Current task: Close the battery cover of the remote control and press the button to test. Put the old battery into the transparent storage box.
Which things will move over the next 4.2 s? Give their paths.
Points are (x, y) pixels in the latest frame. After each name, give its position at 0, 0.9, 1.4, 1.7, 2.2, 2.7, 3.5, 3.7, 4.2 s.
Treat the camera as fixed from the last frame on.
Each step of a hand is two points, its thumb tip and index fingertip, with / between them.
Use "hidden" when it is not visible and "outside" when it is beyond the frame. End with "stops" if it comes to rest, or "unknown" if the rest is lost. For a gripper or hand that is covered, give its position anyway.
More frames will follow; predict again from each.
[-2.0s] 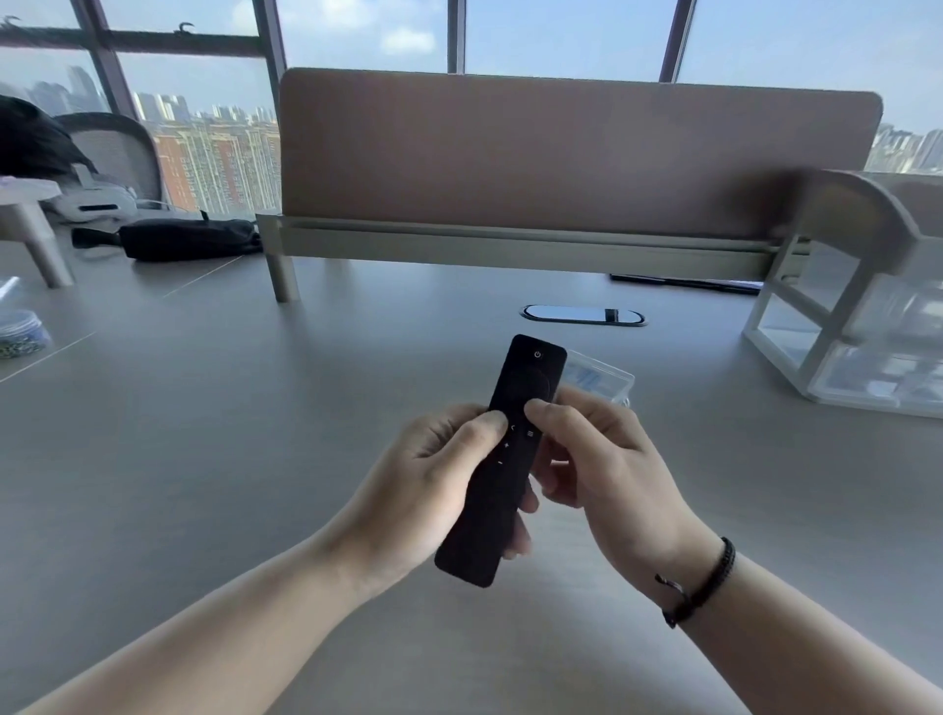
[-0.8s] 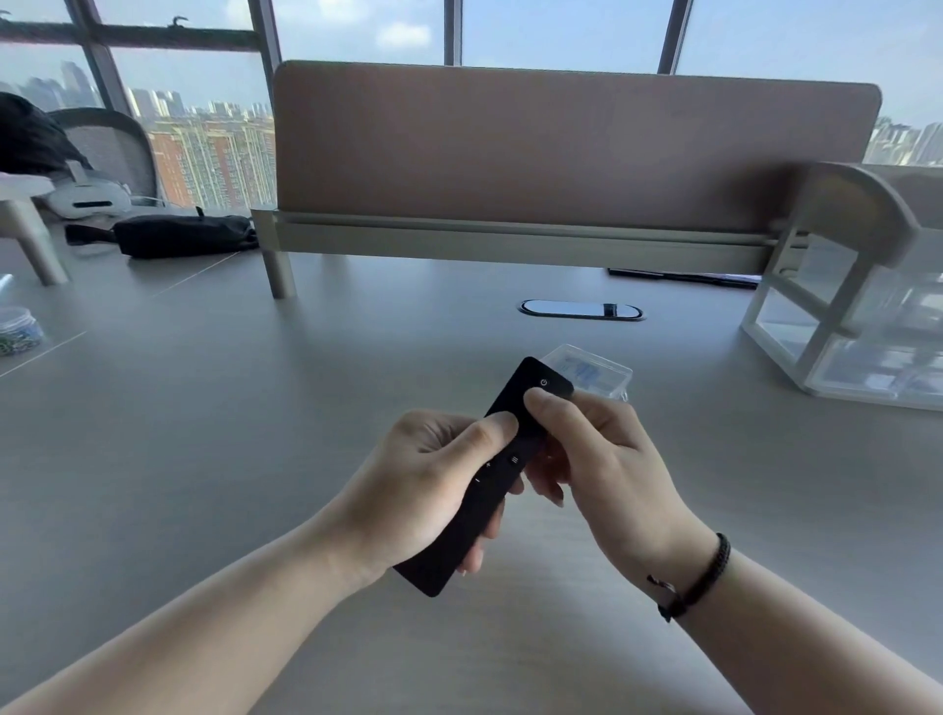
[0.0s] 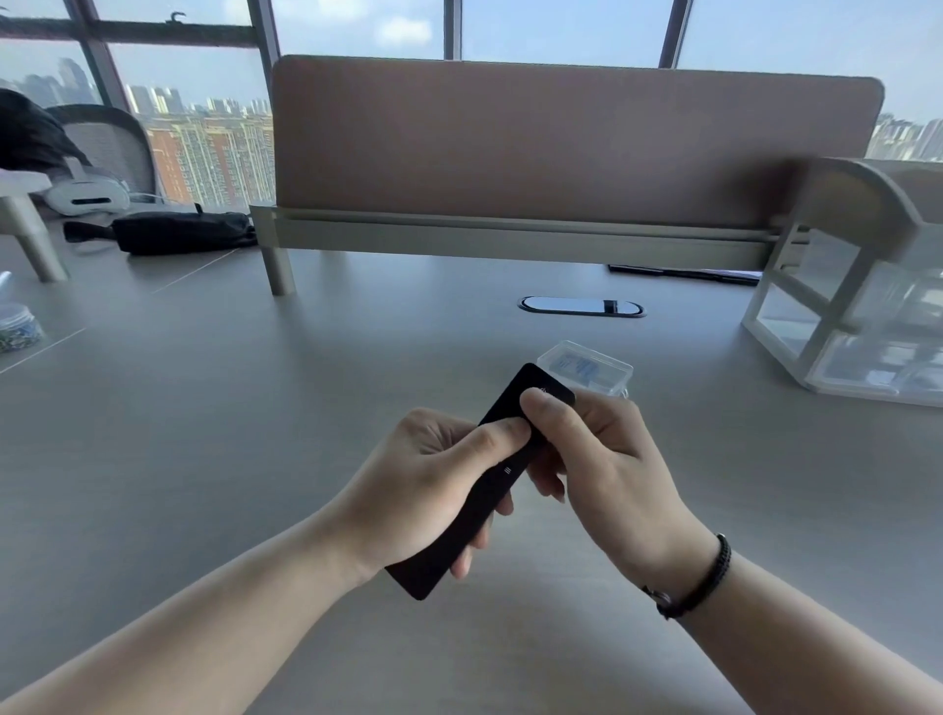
black remote control: (482, 482) (480, 489) (476, 495) (465, 488) (468, 489) (457, 464) (362, 395) (326, 438) (326, 438)
black and gold battery: hidden hidden hidden hidden hidden hidden (448, 456) (452, 452) (460, 441)
left hand: (537, 417)/(534, 513) (538, 420)/(535, 512) (522, 409)/(526, 482) (515, 402)/(521, 478) (501, 403)/(523, 477) (473, 394)/(493, 428) (375, 410)/(350, 382) (468, 419)/(447, 388) (440, 447)/(475, 423)
right hand: (529, 390)/(526, 461) (538, 383)/(524, 458) (512, 387)/(464, 411) (509, 395)/(464, 406) (520, 419)/(476, 430) (525, 397)/(490, 412) (503, 460)/(503, 433) (510, 453)/(510, 443) (525, 446)/(525, 446)

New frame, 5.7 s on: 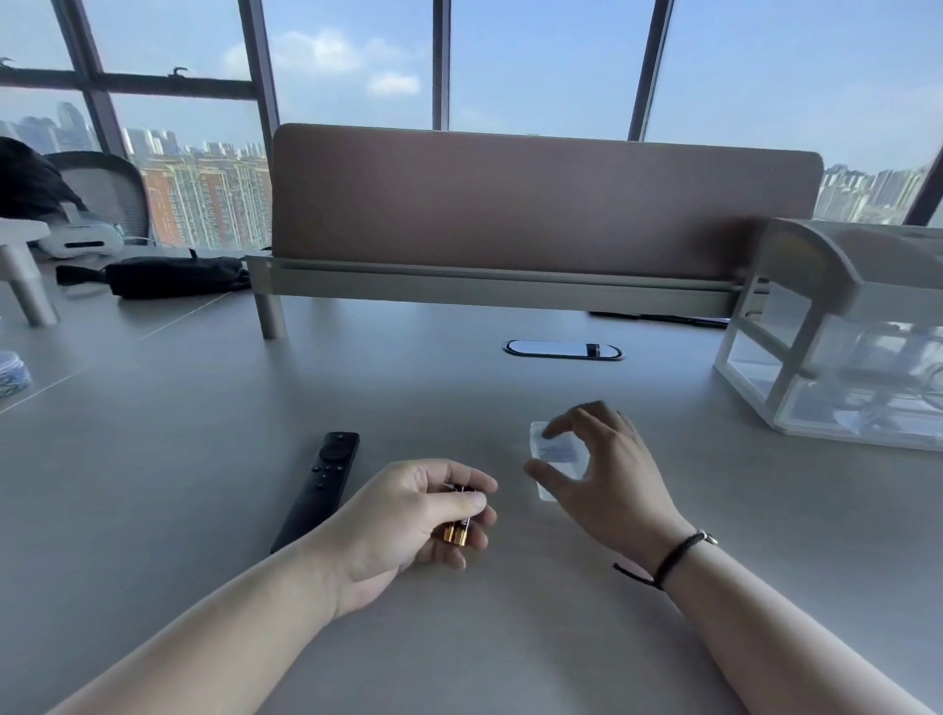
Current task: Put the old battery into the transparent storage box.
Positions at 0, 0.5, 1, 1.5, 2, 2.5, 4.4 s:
transparent plastic storage box: (558, 458) (516, 497) (507, 515) (487, 493) (503, 485) (514, 525) (509, 534)
black and gold battery: (449, 526) (427, 513) hidden hidden hidden hidden (455, 496)
black and gold battery: (463, 525) (434, 509) hidden hidden hidden hidden (462, 507)
left hand: (480, 501)/(497, 497) (458, 483)/(465, 476) (508, 489)/(492, 516) (493, 458)/(406, 479) (507, 488)/(481, 493) (509, 577)/(492, 510) (440, 441)/(493, 446)
right hand: (528, 461)/(543, 437) (506, 536)/(481, 469) (523, 525)/(495, 489) (493, 475)/(486, 474) (521, 435)/(511, 452) (546, 417)/(552, 429) (482, 487)/(468, 478)

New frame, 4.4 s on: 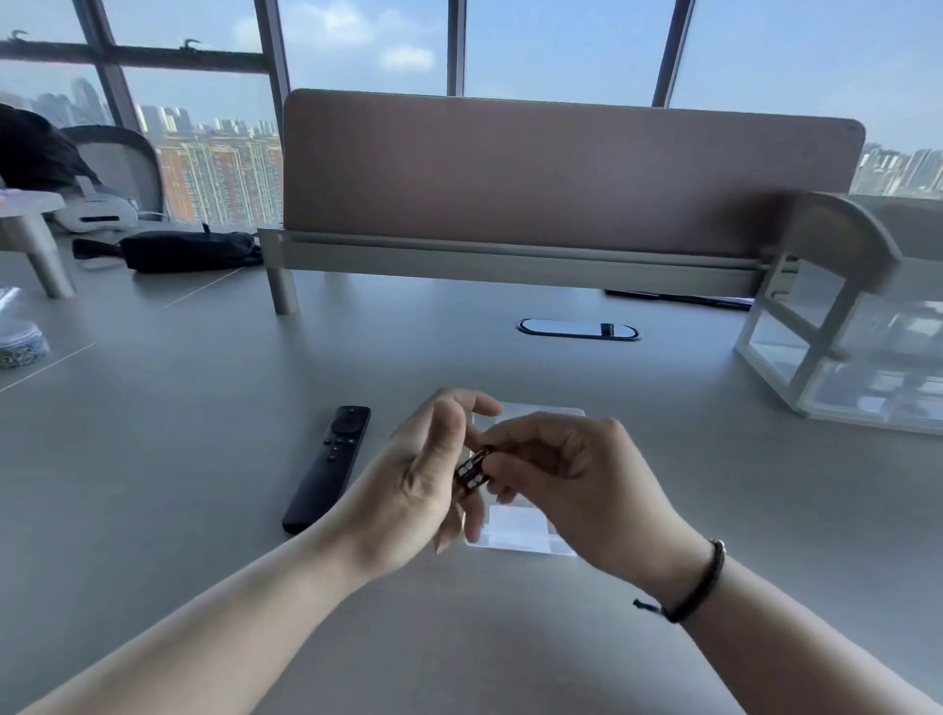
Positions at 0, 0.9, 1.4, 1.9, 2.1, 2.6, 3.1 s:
transparent plastic storage box: (522, 509) (517, 505) (512, 495) (510, 493) (509, 492) (514, 469) (526, 394)
black and gold battery: (469, 467) (470, 509) (470, 509) hidden hidden hidden hidden
black and gold battery: (476, 479) (481, 510) (481, 510) hidden hidden hidden hidden
left hand: (454, 410)/(507, 420) (511, 562)/(496, 399) (508, 544)/(484, 425) (503, 529)/(482, 487) (504, 530)/(478, 495) (500, 521)/(491, 453) (507, 516)/(498, 450)
right hand: (495, 461)/(481, 452) (511, 488)/(483, 473) (559, 428)/(526, 423) (499, 490)/(515, 485) (497, 496)/(520, 489) (499, 500)/(496, 448) (522, 411)/(519, 374)

